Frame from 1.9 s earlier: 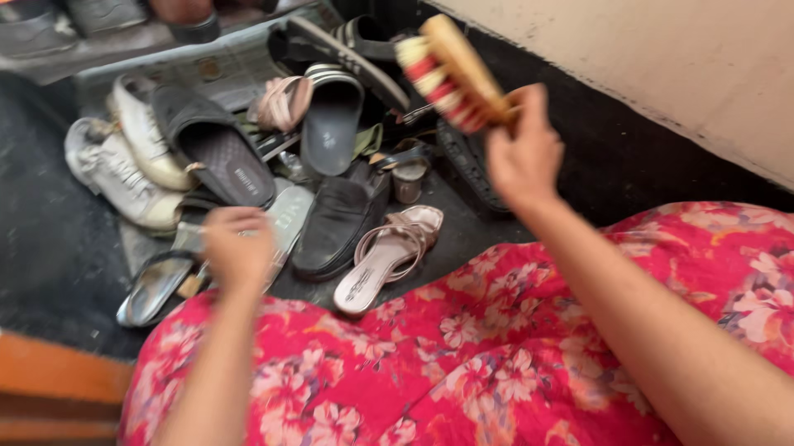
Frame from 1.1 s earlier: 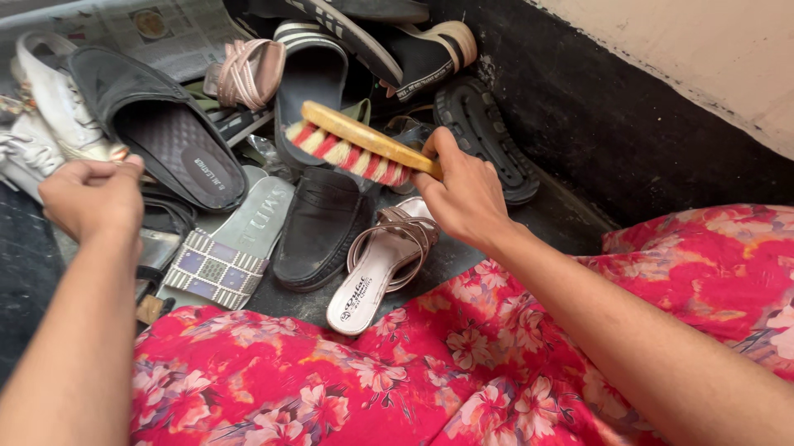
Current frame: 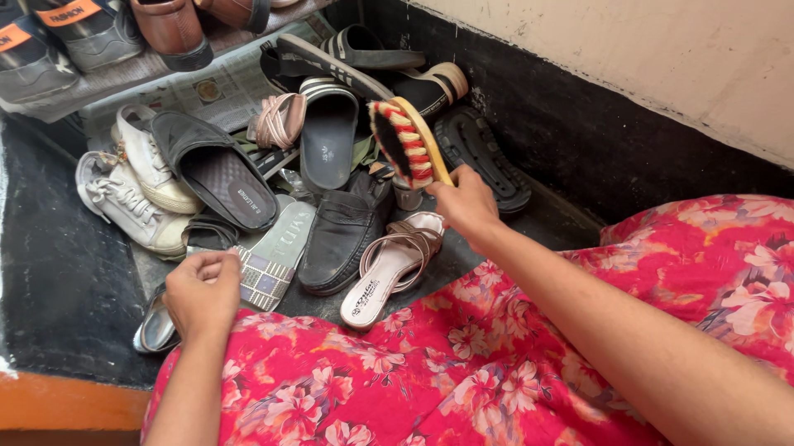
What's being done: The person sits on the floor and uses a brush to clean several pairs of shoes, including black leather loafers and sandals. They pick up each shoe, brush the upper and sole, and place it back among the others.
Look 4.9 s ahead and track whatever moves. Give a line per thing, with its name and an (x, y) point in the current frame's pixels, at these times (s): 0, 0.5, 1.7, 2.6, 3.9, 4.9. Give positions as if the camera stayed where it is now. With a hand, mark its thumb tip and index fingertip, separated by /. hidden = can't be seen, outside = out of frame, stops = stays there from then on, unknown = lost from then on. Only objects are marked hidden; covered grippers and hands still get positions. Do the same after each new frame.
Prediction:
wooden shoe brush: (413, 145) (363, 176) (404, 129) (293, 218) (365, 133) (401, 152)
black leather backless loafer: (213, 167) (213, 167) (288, 179) (335, 174) (324, 196) (287, 226)
left hand: (233, 252)/(231, 259) (234, 196)/(238, 200) (172, 156)/(262, 124) (176, 207)/(297, 156) (220, 171)/(315, 140) (344, 218)/(341, 233)
right hand: (430, 184)/(443, 188) (395, 210)/(415, 202) (443, 163)/(447, 139) (378, 254)/(334, 222) (394, 194)/(392, 146) (409, 184)/(413, 150)

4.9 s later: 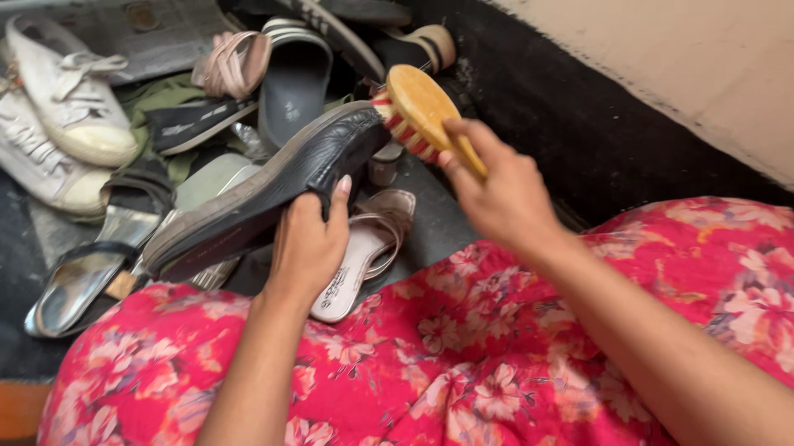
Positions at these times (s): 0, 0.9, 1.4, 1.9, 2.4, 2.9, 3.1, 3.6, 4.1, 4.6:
wooden shoe brush: (426, 118) (328, 208) (362, 151) (325, 244) (418, 117) (404, 149) (333, 187) (374, 179) (415, 167) (360, 157)
black leather backless loafer: (273, 188) (227, 147) (297, 167) (99, 172) (194, 167) (246, 226) (226, 247) (240, 235) (249, 228) (252, 220)
left hand: (345, 185)/(336, 202) (157, 136)/(203, 90) (225, 158)/(259, 131) (15, 206)/(38, 165) (222, 143)/(227, 122) (329, 213)/(317, 208) (328, 226)/(317, 215) (326, 239)/(315, 244) (320, 229)/(311, 244) (199, 148)/(304, 153)
right hand: (432, 154)/(438, 117) (367, 257)/(364, 215) (381, 195)/(393, 164) (396, 304)/(353, 250) (447, 183)/(452, 119) (428, 201)/(436, 146) (361, 239)/(362, 196) (394, 214)/(387, 181) (431, 190)/(434, 163) (390, 198)/(390, 162)

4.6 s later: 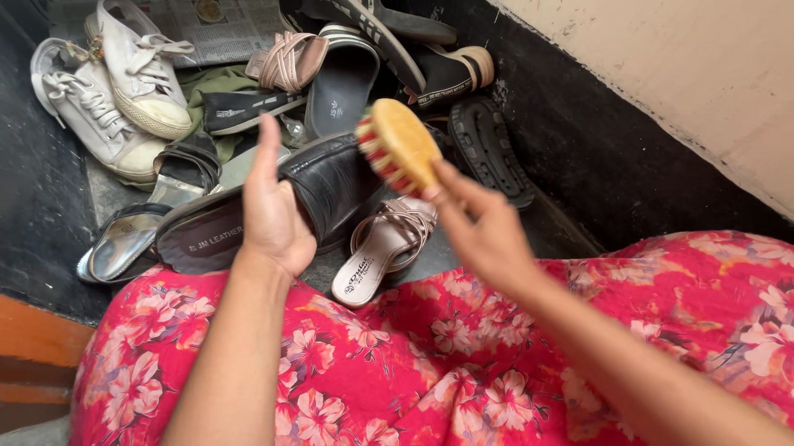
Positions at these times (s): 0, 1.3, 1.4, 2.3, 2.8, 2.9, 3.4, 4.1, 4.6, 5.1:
wooden shoe brush: (404, 151) (306, 158) (344, 90) (324, 264) (367, 181) (384, 175) (419, 163) (449, 152) (548, 75) (644, 68)
black leather backless loafer: (298, 198) (293, 72) (313, 159) (193, 158) (276, 168) (293, 177) (239, 161) (248, 170) (313, 87) (531, 131)
left hand: (263, 124)/(352, 141) (228, 140)/(268, 116) (259, 139)/(295, 110) (156, 179)/(160, 133) (180, 184)/(245, 141) (182, 185)/(264, 149) (173, 158)/(238, 157) (238, 121)/(244, 119) (300, 49)/(300, 46) (515, 120)/(523, 121)
right hand: (429, 193)/(431, 159) (373, 233)/(346, 188) (386, 181)/(381, 120) (365, 292)/(350, 264) (390, 223)/(388, 185) (402, 211)/(405, 174) (430, 193)/(439, 168) (452, 177)/(461, 162) (544, 105)/(553, 94) (655, 58)/(661, 50)

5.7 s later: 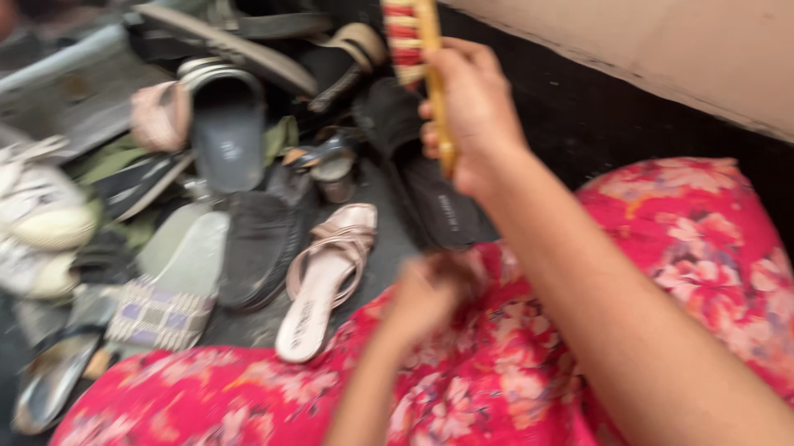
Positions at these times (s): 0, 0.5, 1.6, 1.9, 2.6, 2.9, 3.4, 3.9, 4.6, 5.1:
wooden shoe brush: (422, 56) (470, 39) (517, 61) (381, 16) (195, 234) (303, 135) (215, 148) (234, 185) (246, 174) (276, 172)
black leather backless loafer: (416, 167) (416, 167) (409, 127) (265, 124) (171, 264) (138, 209) (99, 219) (131, 232) (171, 235) (179, 239)
left hand: (457, 269)/(473, 266) (455, 305)/(455, 297) (378, 69)/(370, 84) (126, 83)/(165, 19) outside/(122, 124) outside/(43, 153) (45, 275)/(63, 208) (98, 275)/(106, 219) (116, 300)/(144, 232) (126, 301)/(150, 236)
right hand: (433, 54)/(436, 44) (479, 47)/(469, 35) outside/(510, 32) (411, 34)/(438, 90) (300, 280)/(267, 233) (391, 190)/(372, 128) (314, 229)/(312, 163) (290, 266)/(323, 204) (163, 211)/(197, 238) (195, 220)/(213, 236)

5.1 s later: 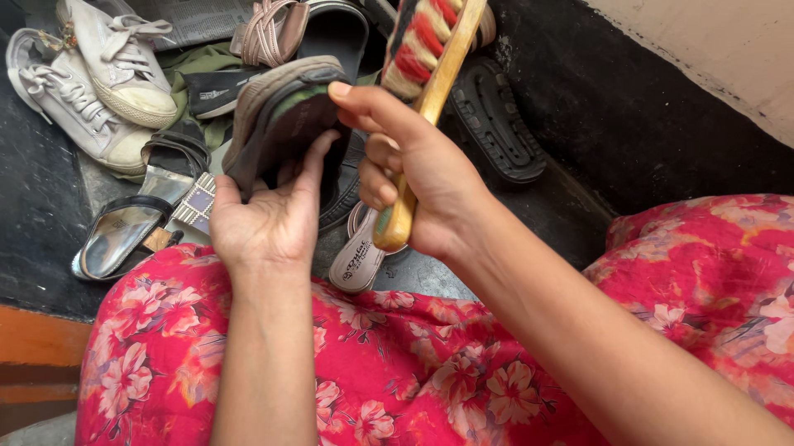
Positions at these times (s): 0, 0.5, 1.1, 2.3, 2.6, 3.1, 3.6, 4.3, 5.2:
wooden shoe brush: (432, 74) (308, 124) (281, 165) (351, 165) (362, 185) (349, 163) (346, 173) (372, 181) (384, 26)
black leather backless loafer: (285, 130) (213, 145) (196, 208) (250, 200) (243, 203) (255, 203) (255, 203) (285, 193) (308, 127)
left hand: (220, 173)/(259, 120) (205, 186)/(235, 146) (214, 201)/(234, 160) (226, 218)/(265, 184) (222, 211)/(258, 180) (233, 214)/(268, 181) (236, 212)/(269, 180) (235, 191)/(268, 158) outside
right hand: (354, 93)/(343, 123) (333, 182)/(338, 217) (322, 196)/(329, 228) (357, 174)/(377, 204) (397, 192)/(400, 222) (368, 169)/(360, 208) (374, 180)/(373, 219) (391, 182)/(405, 217) (452, 90)/outside

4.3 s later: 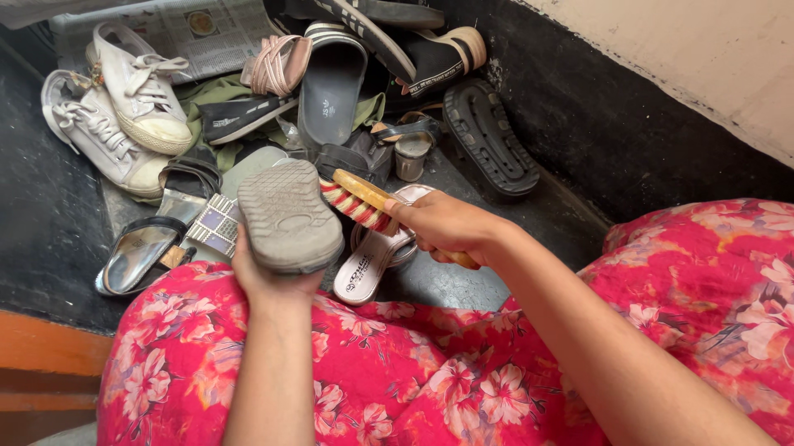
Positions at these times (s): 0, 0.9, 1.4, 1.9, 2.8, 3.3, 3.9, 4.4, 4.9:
wooden shoe brush: (368, 202) (366, 68) (350, 59) (305, 56) (357, 128) (406, 105) (544, 49) (611, 27) (508, 39)
black leather backless loafer: (288, 217) (305, 156) (274, 113) (298, 134) (205, 42) (232, 54) (303, 119) (534, 166) (538, 177)
left hand: (240, 217)/(271, 184) (239, 52)/(258, 16) (446, 163)/(390, 47) (429, 153)/(374, 24) outside/(277, 27) outside/(249, 26) (380, 28)/(350, 106) (609, 178)/(548, 170) (434, 205)/(419, 192)
right hand: (386, 202)/(401, 235) (428, 119)/(430, 38) (438, 107)/(428, 45) (426, 99)/(402, 19) (404, 182)/(387, 103) (455, 156)/(448, 84) (563, 81)/(589, 33) (627, 40)/(653, 16) (537, 81)/(566, 29)

